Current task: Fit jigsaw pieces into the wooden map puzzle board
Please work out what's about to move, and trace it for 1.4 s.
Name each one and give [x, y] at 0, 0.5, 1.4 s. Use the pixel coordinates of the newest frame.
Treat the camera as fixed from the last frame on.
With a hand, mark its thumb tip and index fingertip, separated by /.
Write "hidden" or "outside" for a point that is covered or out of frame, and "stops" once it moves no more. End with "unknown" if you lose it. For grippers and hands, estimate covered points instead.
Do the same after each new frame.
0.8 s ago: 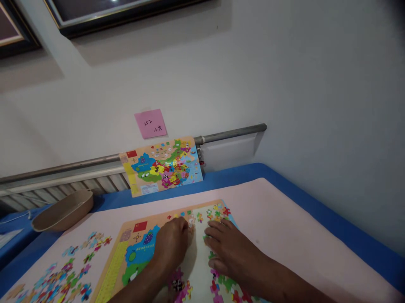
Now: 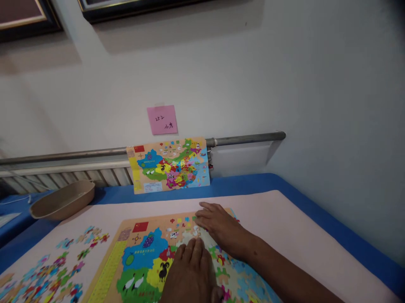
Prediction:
left hand: [215, 293]/[206, 248] [220, 279]/[207, 244] [212, 267]/[205, 240]

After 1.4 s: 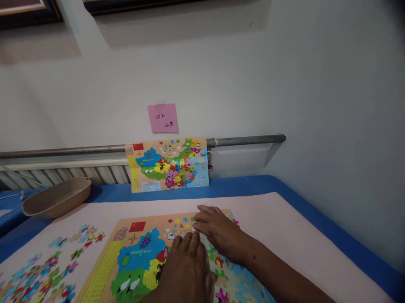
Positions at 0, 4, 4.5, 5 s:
right hand: [200, 232]/[195, 234] [205, 238]/[203, 245] [205, 228]/[202, 233] [201, 230]/[201, 236]

